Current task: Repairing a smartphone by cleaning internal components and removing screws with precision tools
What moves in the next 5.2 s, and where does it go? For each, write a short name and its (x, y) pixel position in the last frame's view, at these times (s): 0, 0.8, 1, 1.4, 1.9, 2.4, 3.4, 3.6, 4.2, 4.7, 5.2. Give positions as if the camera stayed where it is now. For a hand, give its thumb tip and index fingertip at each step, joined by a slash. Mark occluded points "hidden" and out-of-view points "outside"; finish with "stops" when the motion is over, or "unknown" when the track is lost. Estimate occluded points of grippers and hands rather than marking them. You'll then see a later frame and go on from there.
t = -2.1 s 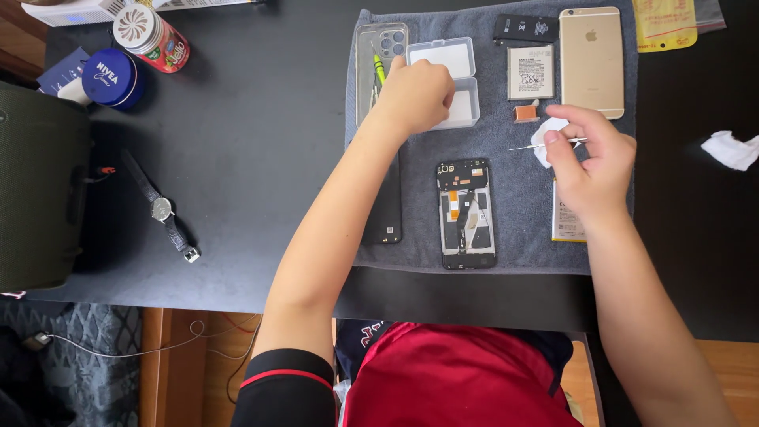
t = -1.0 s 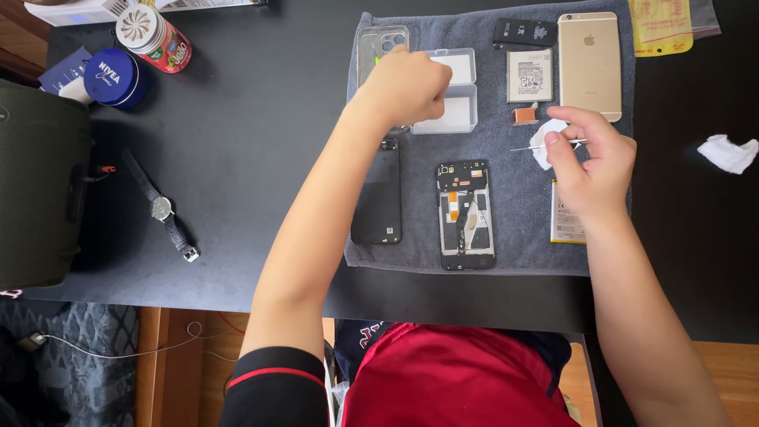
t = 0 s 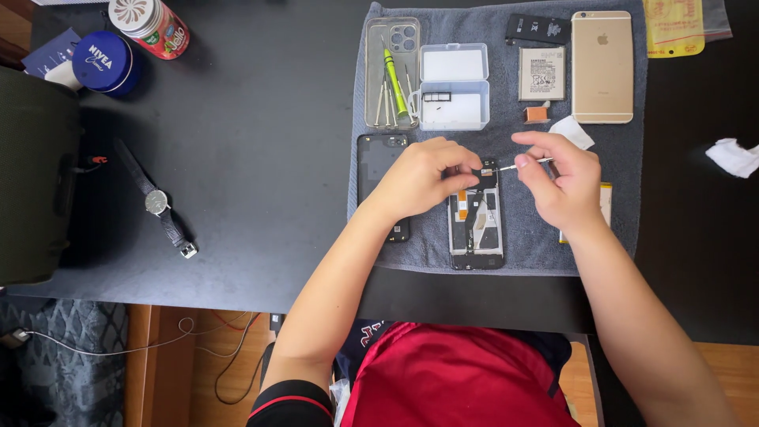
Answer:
thin silver precision screwdriver: (529, 164) (529, 168) (529, 168) (527, 168) (526, 171) (531, 172) (526, 178) (521, 178) (514, 181) stops
left hand: (475, 180)/(480, 167) (482, 180)/(489, 171) (483, 179)/(489, 170) (480, 176)/(486, 165) (479, 179)/(487, 162) (478, 181)/(488, 158) (484, 189)/(503, 157) (488, 184)/(512, 153) (488, 187)/(504, 171) (458, 169)/(484, 144) (443, 164)/(465, 147)
right hand: (521, 153)/(515, 140) (525, 163)/(515, 154) (524, 163)/(515, 152) (520, 163)/(514, 152) (519, 166)/(512, 157) (524, 168)/(519, 157) (517, 171)/(508, 172) (525, 175)/(518, 180) stops

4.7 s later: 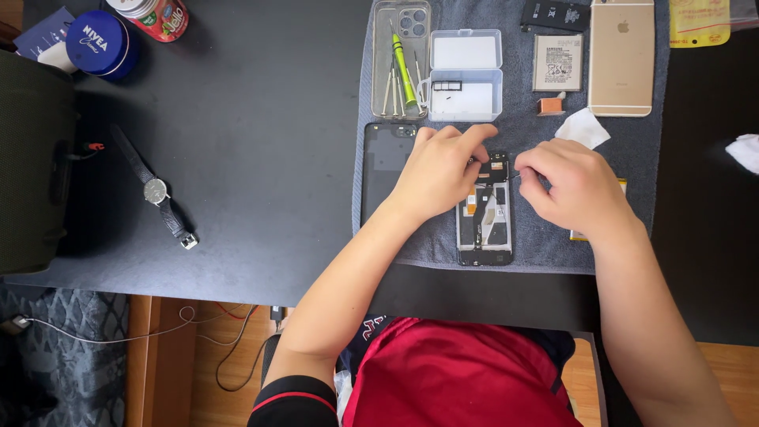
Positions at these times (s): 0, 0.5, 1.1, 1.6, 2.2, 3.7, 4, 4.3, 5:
thin silver precision screwdriver: (525, 174) (520, 172) (512, 165) (509, 164) (510, 165) (504, 162) stops
left hand: (467, 161)/(494, 135) (451, 155)/(474, 138) (450, 159)/(465, 145) (464, 179)/(471, 151) stops
right hand: (532, 168)/(524, 172) (533, 165)/(525, 170) (524, 165)/(519, 171) (522, 164)/(516, 171) (523, 163)/(515, 168) (512, 159)/(508, 160) stops

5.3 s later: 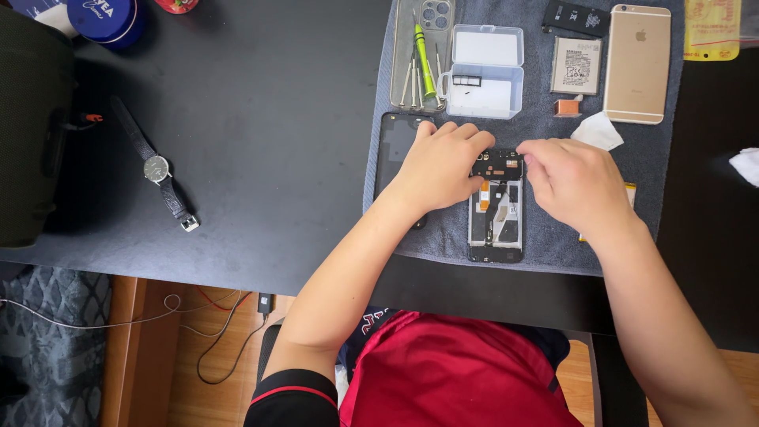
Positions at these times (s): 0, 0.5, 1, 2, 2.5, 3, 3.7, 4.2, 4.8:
thin silver precision screwdriver: (523, 155) (570, 154) (594, 155) (595, 150) (596, 151) (581, 157) (560, 155) (562, 156) (538, 172)
left hand: (474, 177)/(485, 150) (480, 161)/(483, 141) (454, 78)/(456, 92) (451, 84)/(457, 87) (454, 86)/(460, 84) (450, 140)/(450, 137) (461, 155)/(469, 152) (461, 157)/(465, 160) (486, 174)/(487, 168)
right hand: (533, 157)/(523, 152) (572, 139)/(562, 136) (590, 141)/(580, 139) (589, 136)/(582, 135) (590, 137)/(582, 135) (577, 142)/(567, 142) (556, 151)/(557, 148) (558, 153)/(558, 151) (529, 167)/(530, 166)

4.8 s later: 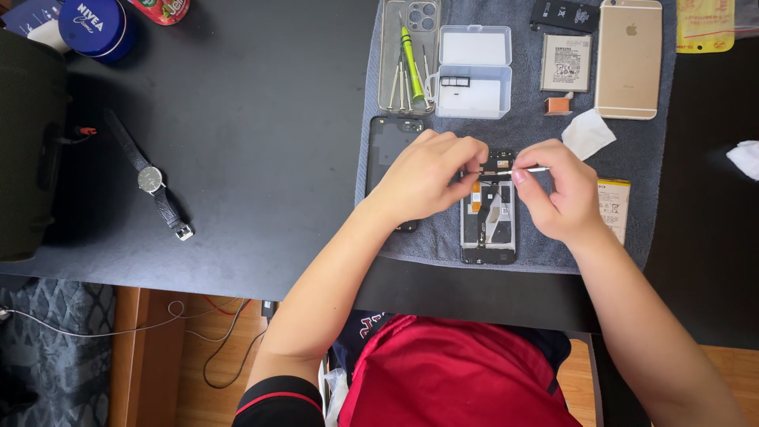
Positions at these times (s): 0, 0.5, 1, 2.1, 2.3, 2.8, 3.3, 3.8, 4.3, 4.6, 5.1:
thin silver precision screwdriver: (527, 171) (523, 172) (526, 171) (527, 173) (526, 174) (525, 174) (529, 163) (505, 137) (499, 137) (495, 138) (490, 141)
left hand: (475, 174)/(475, 169) (476, 175)/(485, 164) (473, 176)/(494, 150) (475, 176)/(507, 137) (475, 174)/(506, 137) (474, 176)/(506, 137) (477, 171)/(507, 123) (475, 150)/(505, 103) (474, 152)/(494, 105) (461, 144)/(478, 101) (440, 147)/(443, 145)
right hand: (518, 166)/(519, 165) (517, 168)/(516, 170) (520, 166)/(520, 166) (519, 168)/(519, 168) (520, 169)/(520, 169) (519, 170)/(517, 169) (518, 160)/(516, 160) (511, 135)/(511, 140) (503, 133)/(507, 140) (497, 135)/(504, 142) (495, 132)/(496, 138)

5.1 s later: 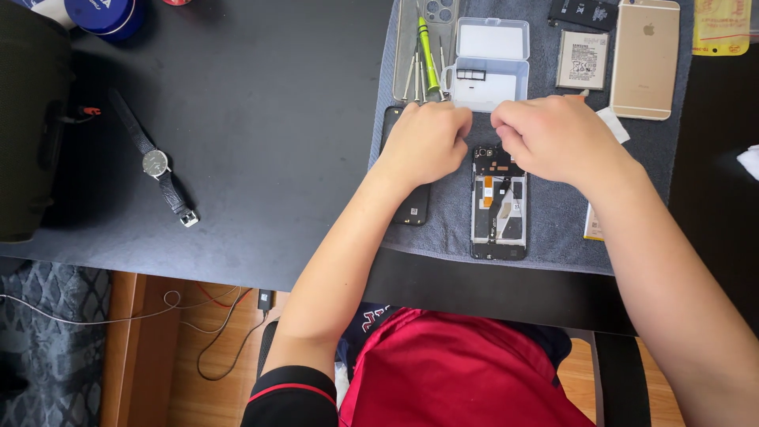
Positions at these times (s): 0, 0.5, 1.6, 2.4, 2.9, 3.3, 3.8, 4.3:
thin silver precision screwdriver: (503, 136) (502, 135) (499, 135) (500, 135) (501, 134) (500, 135) (503, 132) (571, 123)
left hand: (451, 141)/(455, 139) (476, 170)/(467, 149) (477, 178)/(464, 155) (477, 178)/(466, 154) (477, 178)/(467, 152) (473, 179)/(475, 147) (473, 179)/(476, 147) (480, 179)/(472, 150)
right hand: (509, 127)/(509, 133) (507, 128)/(502, 132) (507, 124)/(500, 125) (510, 125)/(502, 127) (512, 125)/(504, 129) (503, 120)/(506, 131) (507, 116)/(504, 125) (572, 111)/(559, 110)

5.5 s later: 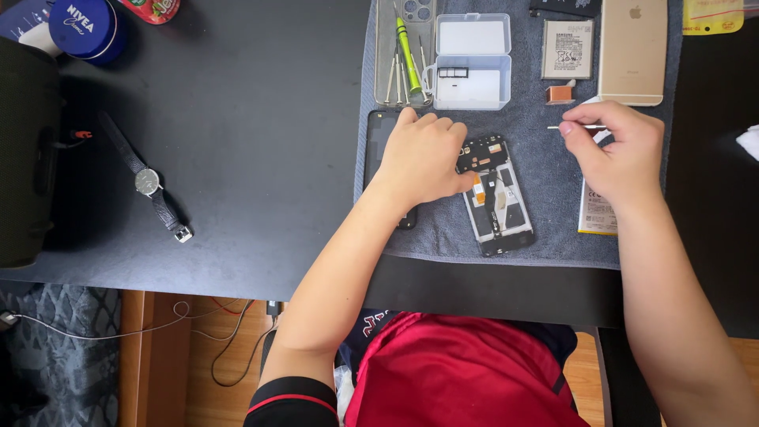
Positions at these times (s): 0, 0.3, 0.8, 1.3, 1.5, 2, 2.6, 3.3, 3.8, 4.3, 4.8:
thin silver precision screwdriver: (576, 127) (581, 126) (593, 122) (616, 114) (618, 113) (607, 116) stops
opened black smartphone with exposed internals: (495, 195) (495, 197) (514, 193) (490, 183) stops
left hand: (470, 173)/(443, 156) (470, 199)/(481, 133) (510, 222)/(512, 158) (494, 215)/(478, 161) (457, 130)/(449, 110) (431, 107)/(442, 108) (455, 89)/(460, 102) (456, 89)/(455, 98) (459, 82)/(464, 87) (458, 89)/(464, 83) (462, 100)/(463, 96)
right hand: (566, 121)/(567, 119) (572, 120)/(570, 120) (584, 114)/(582, 115) (606, 108)/(606, 98) (606, 107)/(607, 98) (596, 109)/(594, 101) (597, 110)/(594, 104) (601, 111)/(596, 108) (599, 112)/(595, 109) stops

